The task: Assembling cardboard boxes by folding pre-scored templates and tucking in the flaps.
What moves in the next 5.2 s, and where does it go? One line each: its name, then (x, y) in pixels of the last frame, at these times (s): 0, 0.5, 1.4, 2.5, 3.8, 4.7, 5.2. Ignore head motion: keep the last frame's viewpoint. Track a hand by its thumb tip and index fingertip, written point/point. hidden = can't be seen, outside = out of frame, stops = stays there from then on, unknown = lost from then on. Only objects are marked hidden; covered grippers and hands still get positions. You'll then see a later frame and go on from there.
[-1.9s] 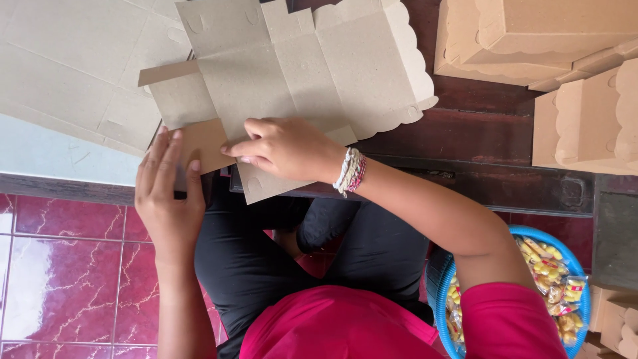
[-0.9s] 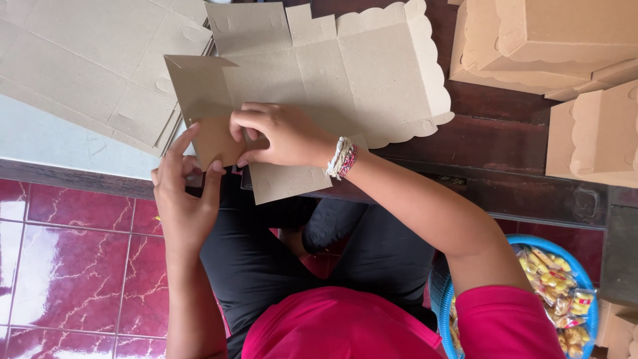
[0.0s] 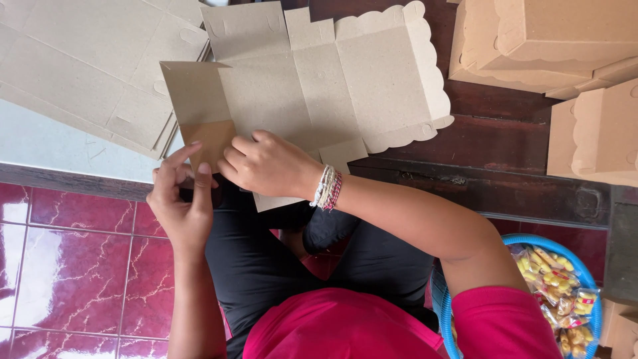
left hand: (203, 162)/(198, 147) (201, 165)/(202, 148) (215, 160)/(193, 146) (192, 164)/(182, 169) (191, 172)/(181, 168) (186, 173)/(179, 167) (209, 170)/(183, 158)
right hand: (232, 159)/(240, 167) (229, 164)/(233, 165) (228, 156)/(242, 171) (237, 161)/(253, 179) (235, 161)/(246, 177) (240, 158)/(250, 179) (235, 156)/(247, 172)

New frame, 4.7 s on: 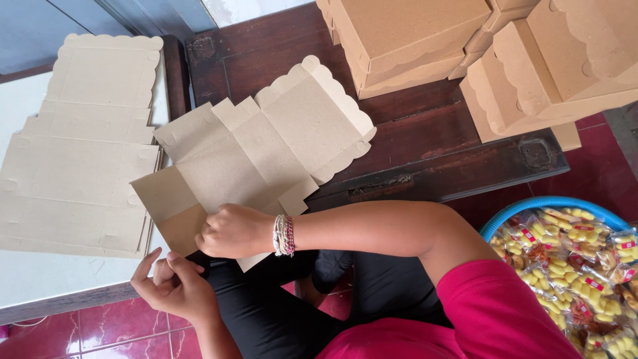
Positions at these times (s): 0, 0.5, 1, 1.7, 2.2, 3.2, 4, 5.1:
scalloped cardboard box template: (254, 162) (252, 162) (249, 160) (250, 160) (258, 165) (261, 168) (261, 169) (277, 212)
left hand: (167, 258)/(157, 255) (183, 248)/(159, 246) (189, 243)/(167, 238) (201, 242)/(196, 240) (202, 242)/(199, 231) (218, 227)/(222, 220) (216, 226)/(234, 223) (233, 274)/(248, 266)
right hand: (214, 229)/(226, 244) (208, 229)/(223, 239) (204, 228)/(219, 237) (235, 252)/(245, 238) (273, 250)/(252, 248) (246, 247)/(254, 250) (245, 249)/(247, 253) (260, 318)/(256, 319)

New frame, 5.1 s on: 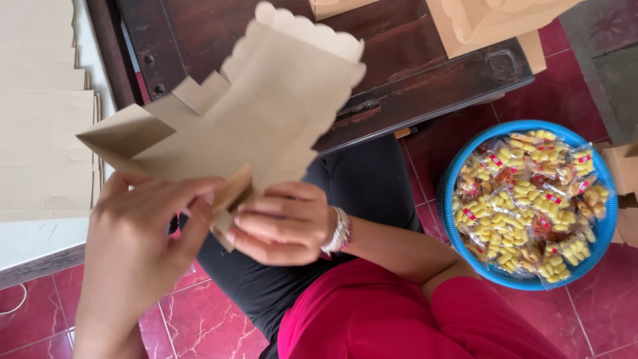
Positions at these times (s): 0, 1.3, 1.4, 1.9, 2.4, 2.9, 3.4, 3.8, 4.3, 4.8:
scalloped cardboard box template: (239, 122) (359, 126) (356, 126) (358, 109) (361, 106) (359, 106) (362, 104) (356, 101) (354, 99) (349, 95)
left hand: (199, 195)/(216, 187) (316, 179)/(331, 188) (308, 183)/(262, 200) (316, 161)/(328, 177) (328, 161)/(337, 173) (334, 173)/(338, 168) (335, 168)/(342, 164) (327, 168)/(336, 163) (332, 175)/(341, 182) (332, 159)/(314, 186)
right hand: (234, 233)/(230, 234) (325, 204)/(321, 212) (325, 207)/(321, 215) (329, 189)/(325, 197) (330, 181)/(326, 187) (337, 182)/(325, 183) (337, 181)/(325, 182) (325, 179)/(319, 183) (326, 183)/(324, 189) (322, 170)/(318, 174)

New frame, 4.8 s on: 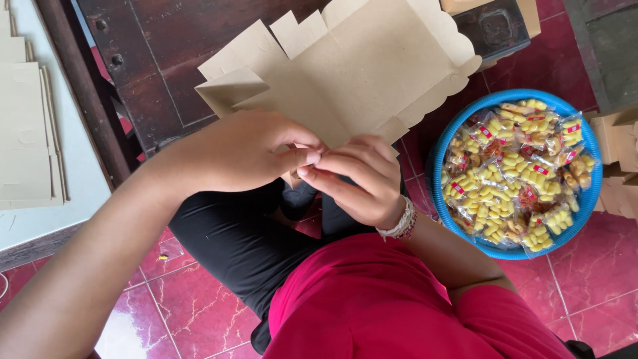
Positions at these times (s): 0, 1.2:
scalloped cardboard box template: (334, 82) (277, 72)
left hand: (318, 153)/(299, 182) (243, 140)/(242, 140)
right hand: (307, 165)/(303, 171) (328, 127)/(328, 135)

